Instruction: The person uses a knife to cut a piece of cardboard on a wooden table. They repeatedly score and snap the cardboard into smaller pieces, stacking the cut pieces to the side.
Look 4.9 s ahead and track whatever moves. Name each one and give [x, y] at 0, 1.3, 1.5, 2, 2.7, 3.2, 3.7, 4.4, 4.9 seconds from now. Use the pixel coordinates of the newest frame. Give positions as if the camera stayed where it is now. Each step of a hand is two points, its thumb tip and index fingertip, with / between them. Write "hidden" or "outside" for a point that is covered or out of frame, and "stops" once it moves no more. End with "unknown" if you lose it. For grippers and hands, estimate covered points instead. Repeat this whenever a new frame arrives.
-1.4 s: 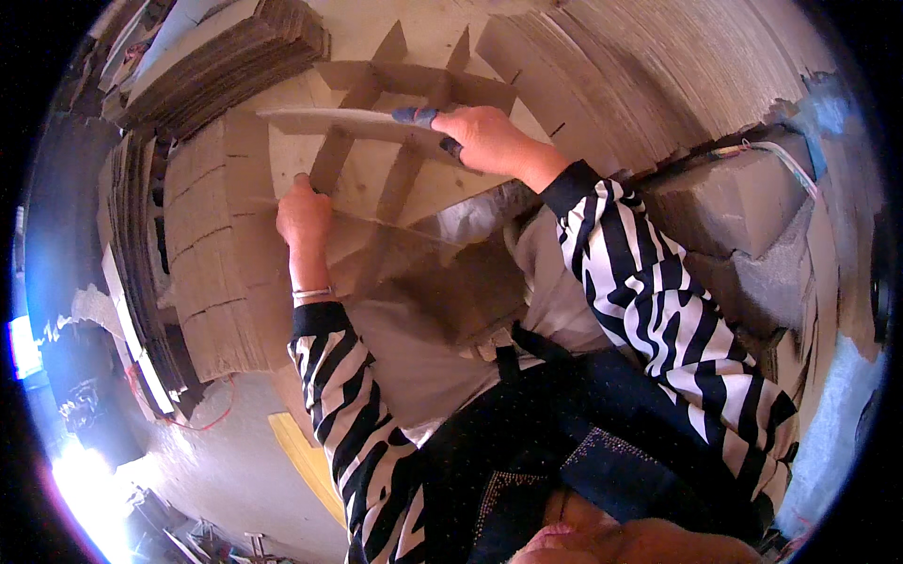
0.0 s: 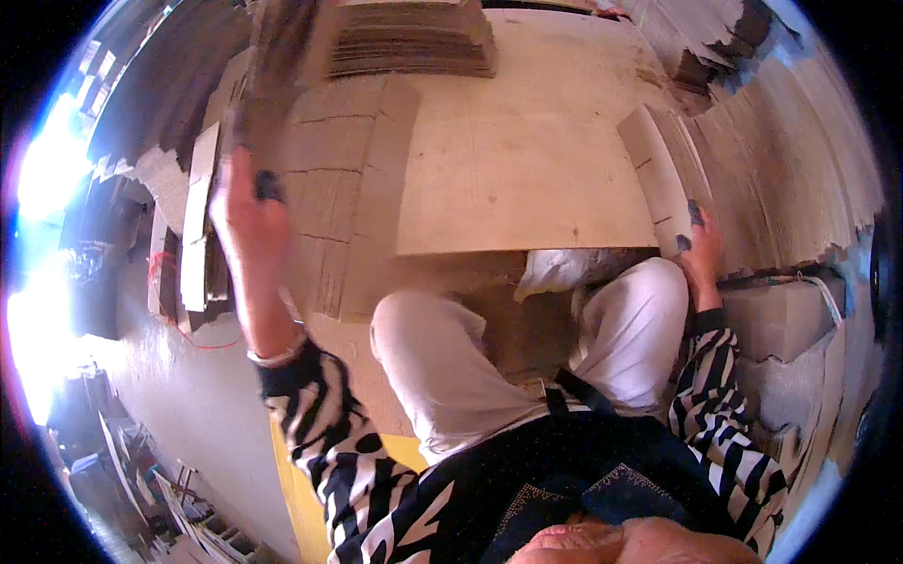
short slotted cardboard strip: [663, 176] [566, 102] [574, 100] [572, 104] [582, 143] [541, 133] [559, 143] [591, 134] [612, 133]
long slotted cardboard strip: [384, 190] [426, 145] [388, 154] [443, 205] [531, 221] [519, 215] [530, 216] [544, 208] [498, 231]
long slotted cardboard strip: hidden hidden hidden hidden [383, 177] [426, 203] [447, 193] [485, 184] [497, 176]
short slotted cardboard strip: hidden hidden hidden hidden hidden hidden hidden [657, 180] [678, 169]
left hand: [273, 187]/[268, 145] [397, 174]/[392, 166] [385, 156]/[380, 146] [437, 180]/[443, 179] [420, 164]/[402, 143] [429, 178]/[434, 179] [445, 173]/[454, 171] [454, 181]/[447, 153] [431, 245]/[424, 227]
right hand: [687, 238]/[699, 214] [576, 185]/[569, 168] [574, 183]/[569, 168] [559, 180]/[551, 165] [573, 196]/[561, 172] [544, 188]/[534, 177] [552, 193]/[541, 177] [585, 176]/[576, 158] [698, 232]/[715, 217]

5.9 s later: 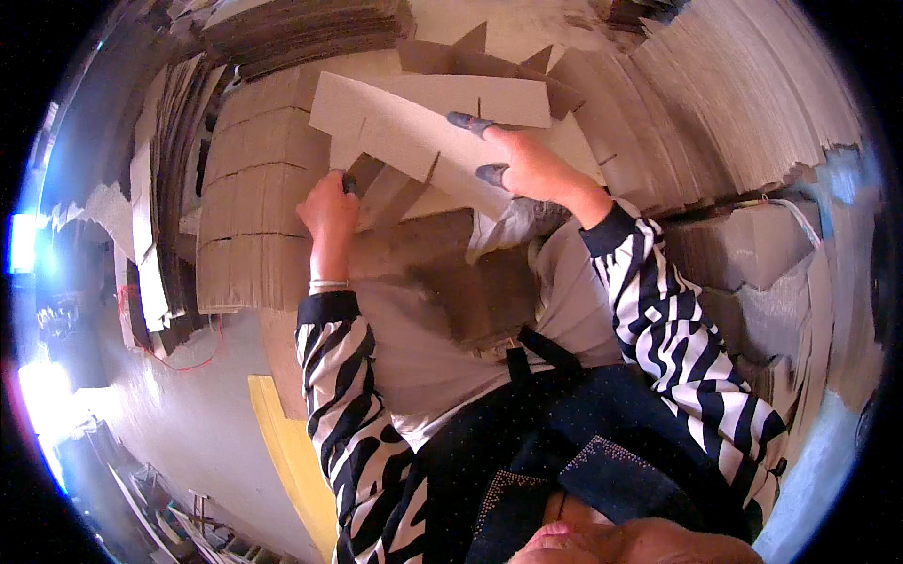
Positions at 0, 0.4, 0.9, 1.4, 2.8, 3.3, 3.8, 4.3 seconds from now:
long slotted cardboard strip: [409, 197] [409, 197] [433, 185] [470, 158] stops
long slotted cardboard strip: [363, 172] [376, 156] [364, 156] [384, 135] [400, 131] stops
short slotted cardboard strip: [409, 141] [408, 130] [405, 148] [410, 153] [424, 192] stops
short slotted cardboard strip: [459, 99] [459, 99] [459, 99] [459, 99] [472, 55] [465, 76] [464, 94] [464, 101]
left hand: [345, 193]/[340, 180] [366, 171]/[357, 155] [402, 213]/[402, 204] [370, 173]/[366, 148] [380, 157]/[364, 143] [379, 161]/[372, 145] [384, 155]/[378, 148] [385, 154]/[376, 136]
right hand: [480, 171]/[464, 125] [472, 150]/[448, 128] [481, 178]/[452, 156] [494, 198]/[470, 177] [499, 81]/[499, 56] [498, 109]/[495, 90] [489, 116]/[473, 105] [496, 119]/[482, 107]

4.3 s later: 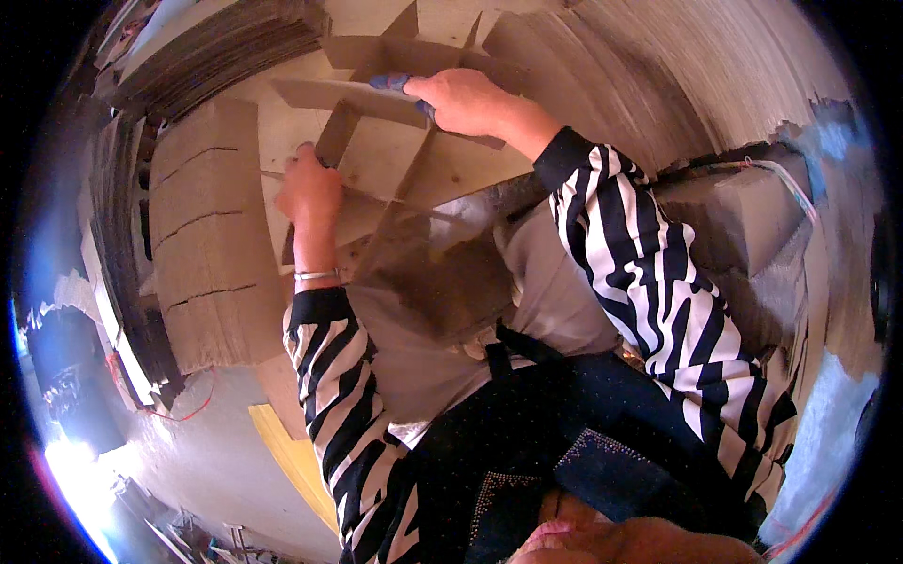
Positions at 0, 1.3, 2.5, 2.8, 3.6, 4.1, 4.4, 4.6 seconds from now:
cardboard divider grid: hidden [410, 113] [100, 264] stops
short slotted cardboard strip: hidden [535, 74] [391, 85] [394, 87] [330, 108] [363, 102] [349, 98] [307, 110]
long slotted cardboard strip: hidden hidden [233, 197] [235, 185] [350, 175] [376, 181] [378, 177] [365, 167]
long slotted cardboard strip: hidden hidden hidden hidden hidden [245, 191] [258, 177] [279, 191]
left hand: [321, 168]/[308, 151] [412, 171]/[391, 124] [232, 183]/[215, 172] [245, 174]/[228, 167] [342, 169]/[344, 165] [249, 171]/[221, 171] [266, 183]/[254, 178] [284, 175]/[288, 166]
right hand: [433, 106]/[415, 96] [461, 103]/[455, 99] [486, 104]/[471, 90] [472, 122]/[456, 110] [418, 128]/[395, 118] [442, 130]/[421, 109] [426, 125]/[411, 115] [405, 131]/[383, 122]

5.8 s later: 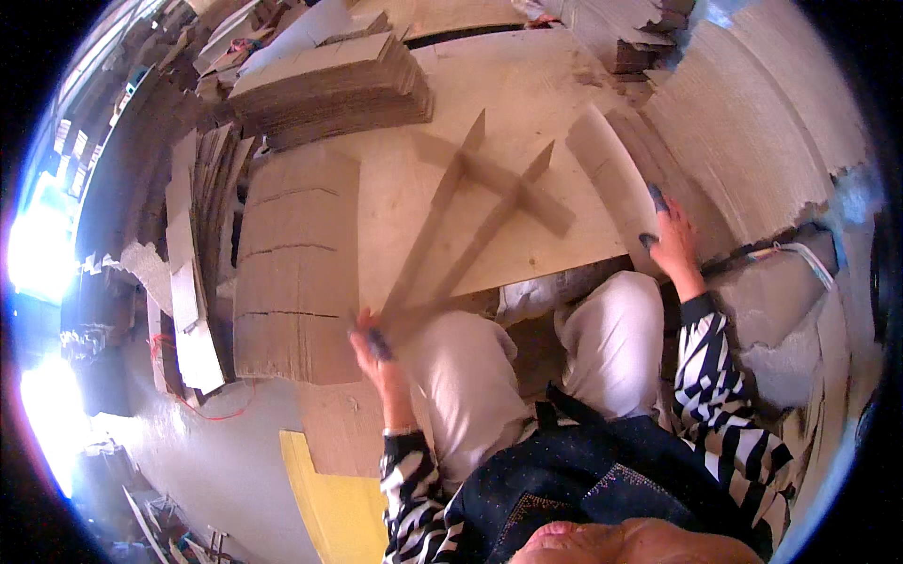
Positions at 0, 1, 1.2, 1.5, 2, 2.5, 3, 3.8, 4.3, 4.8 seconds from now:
long slotted cardboard strip: [480, 240] [480, 240] [480, 240] [480, 240] [480, 240] [471, 221] [495, 240] stops
long slotted cardboard strip: [430, 226] [420, 210] [409, 230] [402, 229] [401, 226] [402, 204] [423, 187] [416, 218] [444, 188] [426, 211]
short slotted cardboard strip: [614, 176] [512, 98] [439, 194] [437, 210] [432, 220] [416, 217] [414, 211] [446, 240] [467, 255] [467, 255]
short slotted cardboard strip: hidden [489, 143] [489, 143] [489, 143] [489, 143] [489, 143] [489, 143] [489, 143] [501, 136] [448, 166]
left hand: [366, 334]/[362, 313] [380, 266]/[366, 246] [384, 260]/[376, 248] [381, 246]/[378, 243] [381, 243]/[373, 234] [442, 256]/[440, 246] [402, 236]/[397, 231] [197, 257]/[193, 245] [424, 223]/[413, 201] [393, 207]/[361, 179]
right hand: [650, 235]/[660, 192] [556, 131]/[566, 125] [503, 198]/[507, 181] [500, 211]/[486, 194] [475, 208]/[466, 199] [488, 260]/[480, 246] [510, 255]/[492, 238] [494, 267]/[472, 243] [530, 153]/[535, 143] [518, 194]/[522, 165]

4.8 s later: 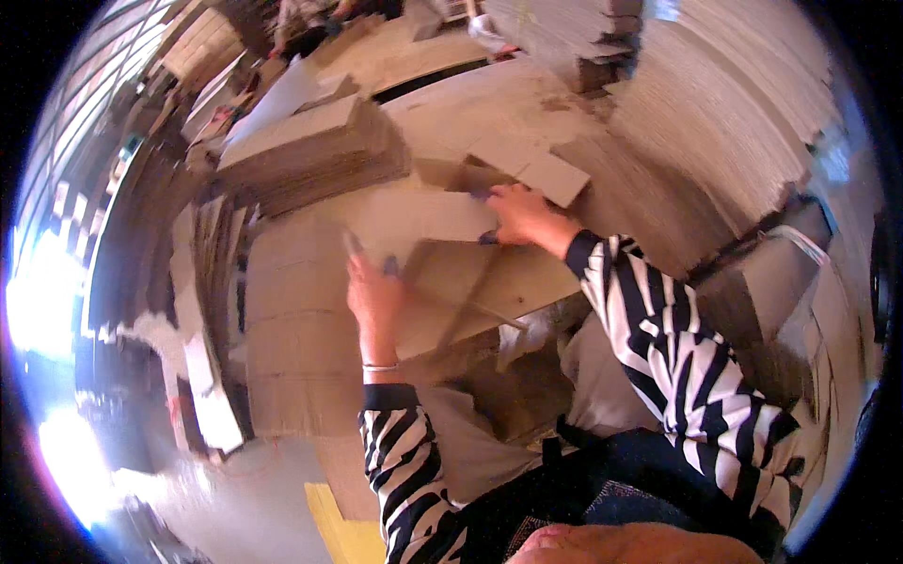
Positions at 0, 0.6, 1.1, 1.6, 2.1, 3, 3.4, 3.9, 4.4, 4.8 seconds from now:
long slotted cardboard strip: [416, 261] [420, 256] [424, 252] [428, 246] [433, 244] [416, 267] [418, 258] hidden hidden hidden
short slotted cardboard strip: [430, 217] [433, 186] [456, 222] [462, 225] [474, 244] [474, 244] [474, 244] hidden hidden hidden
short slotted cardboard strip: [529, 166] [529, 166] [529, 166] [529, 166] [526, 166] [445, 235] [511, 194] [507, 152] [457, 195] [456, 205]
cardboard divider grid: hidden hidden hidden hidden hidden hidden hidden [469, 280] [154, 254] [176, 305]
left hand: [385, 261]/[352, 238] [382, 285]/[372, 267] [412, 269]/[399, 253] [414, 268]/[409, 262] [416, 275]/[411, 259] [409, 282]/[403, 269] [388, 272]/[372, 258] [475, 297]/[456, 260] [166, 323]/[152, 282] [193, 349]/[176, 325]
right hand: [502, 232]/[502, 204] [472, 194]/[471, 161] [509, 227]/[494, 216] [507, 244]/[493, 230] [559, 191]/[546, 172] [516, 251]/[508, 234] [531, 179]/[533, 169] [532, 191]/[525, 211] [510, 224]/[503, 207] [520, 235]/[512, 221]

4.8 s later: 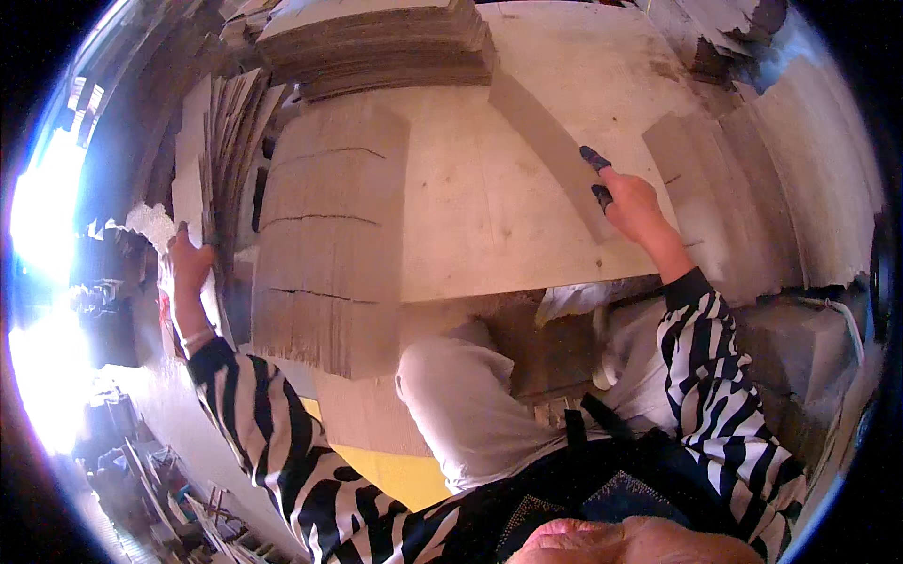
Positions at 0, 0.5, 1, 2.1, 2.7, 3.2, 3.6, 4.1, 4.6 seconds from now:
short slotted cardboard strip: [550, 141] [554, 145] [541, 142] [524, 173] [549, 176] [554, 178] [550, 175] [555, 188] [607, 179]
cardboard divider grid: [190, 197] [202, 212] stops
long slotted cardboard strip: hidden [384, 219] [407, 174] [477, 220] [511, 220] [523, 248] [509, 244] [504, 245] [513, 238]
long slotted cardboard strip: hidden hidden hidden hidden hidden [382, 210] [466, 221] [463, 219] [506, 215]
left hand: [204, 249]/[188, 221] [329, 200]/[302, 179] [395, 194]/[388, 181] [484, 213]/[492, 212] [522, 222]/[528, 220] [368, 196]/[352, 181] [462, 200]/[466, 193] [456, 198]/[457, 193] [439, 276]/[423, 243]
right hand: [607, 195]/[603, 177] [606, 201]/[601, 179] [586, 197]/[579, 185] [554, 207]/[542, 194] [588, 219]/[571, 199] [577, 214]/[567, 197] [568, 207]/[553, 194] [566, 211]/[550, 195] [616, 193]/[616, 170]

